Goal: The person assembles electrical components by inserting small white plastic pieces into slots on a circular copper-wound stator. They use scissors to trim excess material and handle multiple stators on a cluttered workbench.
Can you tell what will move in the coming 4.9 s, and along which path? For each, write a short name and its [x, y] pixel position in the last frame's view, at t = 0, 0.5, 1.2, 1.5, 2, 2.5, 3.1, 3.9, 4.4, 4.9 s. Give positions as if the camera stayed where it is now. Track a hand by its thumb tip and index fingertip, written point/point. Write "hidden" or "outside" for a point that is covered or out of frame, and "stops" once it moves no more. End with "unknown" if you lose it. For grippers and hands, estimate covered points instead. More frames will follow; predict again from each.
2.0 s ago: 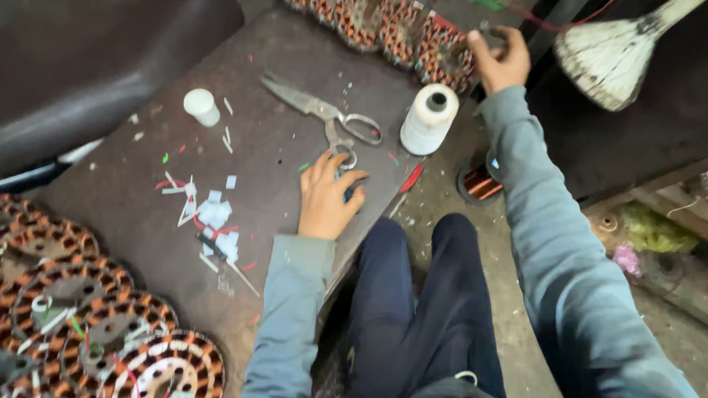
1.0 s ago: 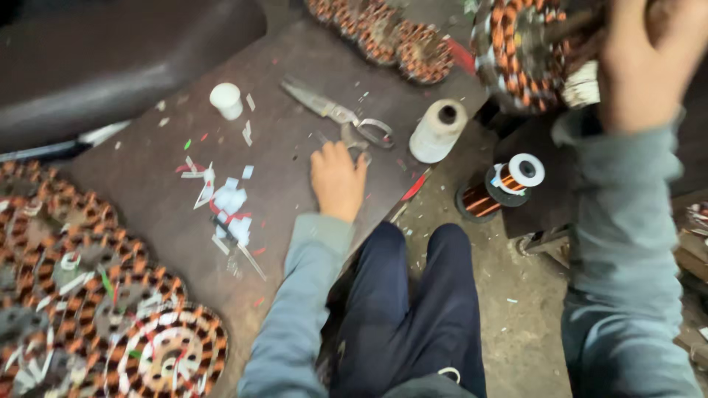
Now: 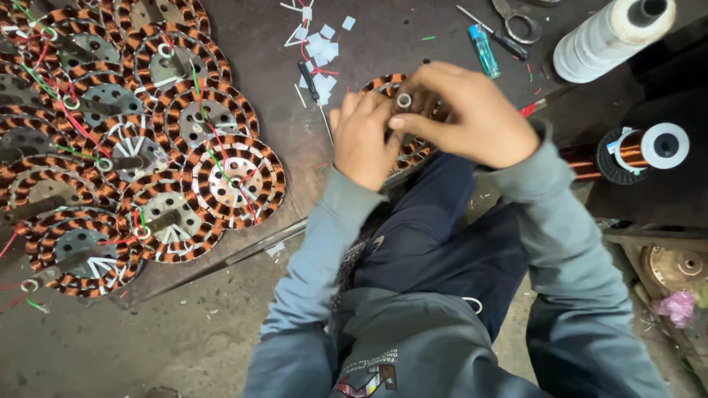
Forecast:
copper-wound stator with shaft: [398, 122] [386, 127] [384, 132] [384, 122] [375, 125] [371, 115] [368, 121] [394, 112] stops
large metal scissors: [503, 6] [503, 6] [503, 6] [503, 6] [503, 6] [503, 6] [503, 6] outside outside outside
left hand: [402, 132]/[399, 104] [384, 120]/[374, 99] [366, 107]/[360, 101] [332, 179]/[327, 168] [380, 153]/[346, 129] [359, 147]/[356, 138] [385, 172]/[357, 101] [384, 80]/[386, 69] [377, 58]/[379, 45] [369, 45]/[369, 36]
right hand: [397, 123]/[411, 98] [441, 217]/[436, 221] [432, 190]/[432, 171] [408, 157]/[408, 154] [399, 157]/[398, 136] [403, 135]/[398, 119] [392, 113]/[388, 125] unknown

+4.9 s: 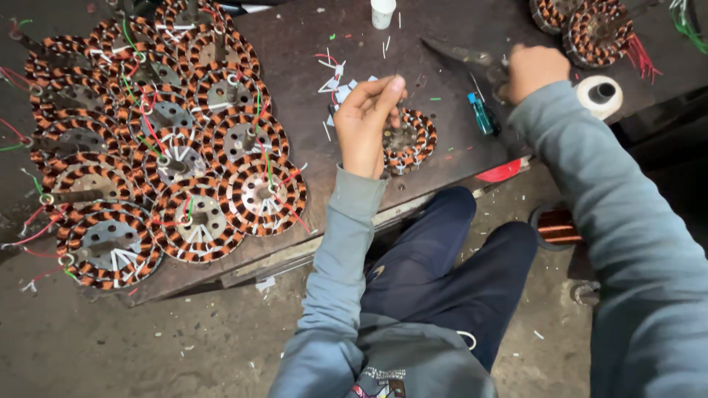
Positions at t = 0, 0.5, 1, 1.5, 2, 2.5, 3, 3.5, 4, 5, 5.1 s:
large metal scissors: [487, 63] [531, 165] [501, 132] [508, 159] [549, 172] [506, 111] [506, 64] [495, 53] stops
short red wire scrap: [324, 56] [324, 56] [324, 56] [324, 56] [324, 56] [324, 56] [324, 56] [324, 56] [324, 56] [303, 100] hidden
left hand: [397, 89]/[397, 83] [423, 106]/[423, 98] [426, 126]/[427, 110] [434, 156]/[434, 142] [442, 164]/[439, 155] [433, 181]/[409, 133] [357, 157]/[357, 142] [352, 124]/[359, 107] [321, 88]/[319, 81] [310, 112]/[312, 105] [310, 85]/[313, 78]
right hand: [503, 91]/[523, 64] [520, 229]/[566, 185] [500, 209]/[556, 156] [502, 221]/[567, 180] [522, 214]/[586, 213] [510, 132]/[513, 143] [505, 79]/[527, 78] [493, 81]/[511, 68] [436, 292]/[451, 281] [461, 279]/[466, 277] [461, 281]/[466, 279]

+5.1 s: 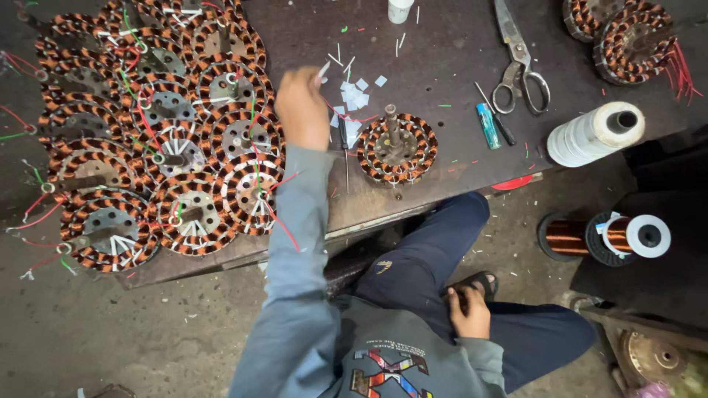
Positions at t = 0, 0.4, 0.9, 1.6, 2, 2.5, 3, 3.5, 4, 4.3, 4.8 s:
bunch of short white plastic sleeves: [341, 61] [350, 67] [345, 68] [404, 60] [426, 82] [426, 82] [426, 82] [426, 82] [426, 82] [426, 82] [435, 81]
left hand: [315, 81]/[317, 73] [343, 54]/[344, 50] [339, 65]/[342, 57] [399, 65]/[393, 57] [350, 57]/[336, 49] [357, 77]/[350, 61] [403, 39]/[405, 20] [407, 48]/[407, 39] [394, 46]/[396, 30] [412, 53]/[416, 40] [438, 75]/[456, 66]
right hand: [452, 290]/[457, 287] [469, 284]/[468, 284] [473, 285]/[470, 283] [474, 285]/[471, 282] [479, 283]/[475, 280] [476, 282]/[472, 278] [486, 282]/[481, 279] [490, 282]/[484, 278] stops

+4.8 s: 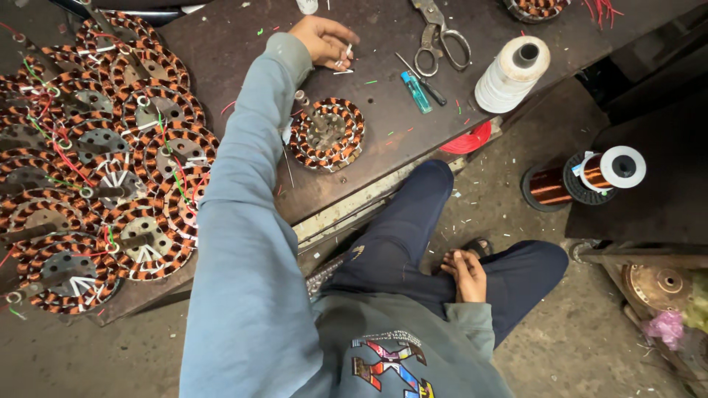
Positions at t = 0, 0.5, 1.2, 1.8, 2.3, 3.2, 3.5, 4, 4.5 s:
small white plastic cup: [308, 6] [308, 6] [308, 6] [308, 6] [308, 6] [326, 2] [344, 15] [359, 57] [369, 66]
bunch of short white plastic sleeves: [345, 61] [345, 62] [343, 68] [343, 68] [346, 64] [348, 92] stops
left hand: [342, 54]/[357, 40] [348, 55]/[356, 48] outside [341, 49]/[351, 34] [343, 74]/[347, 49] [332, 19]/outside [340, 28]/outside [354, 73]/[372, 41] [358, 81]/[383, 51]

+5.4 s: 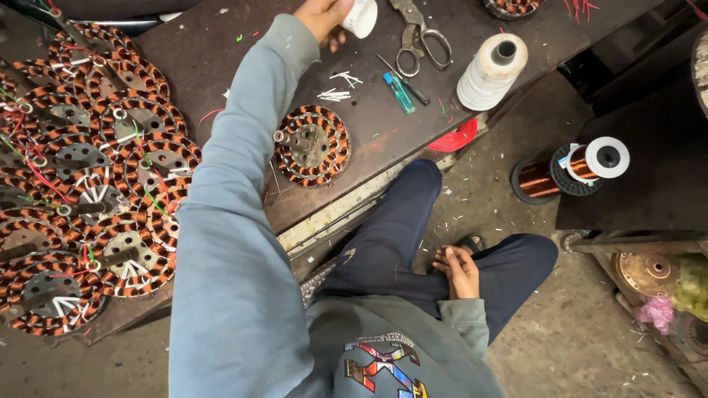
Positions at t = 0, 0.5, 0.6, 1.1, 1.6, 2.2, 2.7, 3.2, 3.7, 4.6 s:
small white plastic cup: [358, 17] [356, 15] [356, 28] [352, 38] [352, 38] [352, 38] [352, 38] [352, 38] hidden hidden
single thin white plastic sleeve: hidden hidden hidden hidden [312, 27] [320, 246] [388, 249] [366, 271] [366, 272] [360, 244]
left hand: [354, 0]/[362, 7] [358, 29]/outside [361, 38]/[361, 6] [343, 45]/[343, 25] [313, 36]/[299, 17] [314, 277]/[305, 258] [317, 254]/[304, 238] [271, 207]/[253, 191] [287, 199]/[279, 191] [318, 256]/[309, 243]
right hand: [449, 245]/[443, 242] [448, 245]/[440, 242] [448, 244]/[441, 241] [452, 240]/[446, 237] [386, 267]/[395, 265] [345, 247]/[338, 236] [383, 258]/[385, 253] [361, 282]/[371, 255] [362, 282]/[365, 270] [358, 250]/[367, 240]

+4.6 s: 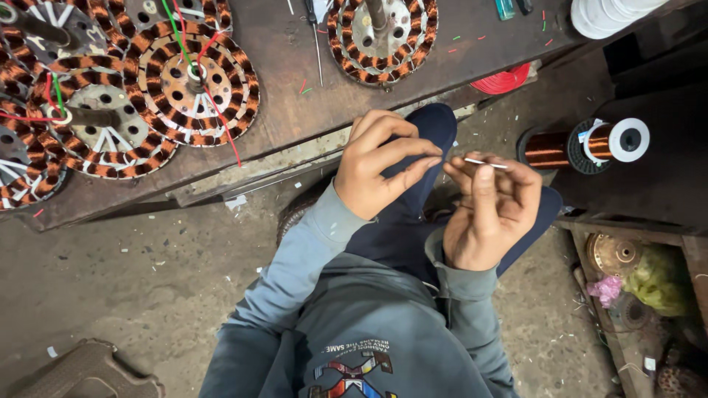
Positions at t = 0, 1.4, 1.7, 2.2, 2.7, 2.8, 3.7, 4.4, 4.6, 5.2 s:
single thin white plastic sleeve: [485, 164] [487, 157] [478, 157] [464, 156] [465, 153] [460, 151] [397, 111] hidden hidden hidden
left hand: [430, 167]/[430, 148] [434, 166]/[439, 148] [433, 166]/[441, 148] [442, 161]/[442, 141] [435, 155]/[437, 138] [436, 154]/[438, 134] [397, 168]/[406, 143] [389, 159]/[395, 137] [388, 162]/[394, 141] [388, 164]/[390, 144]
right hand: [487, 170]/[500, 161] [493, 161]/[496, 155] [484, 161]/[488, 156] [466, 163]/[477, 158] [466, 159]/[477, 153] [460, 159]/[471, 152] [411, 168]/[419, 167] [392, 83]/[399, 81] [393, 80]/[400, 77] [391, 86]/[393, 77]

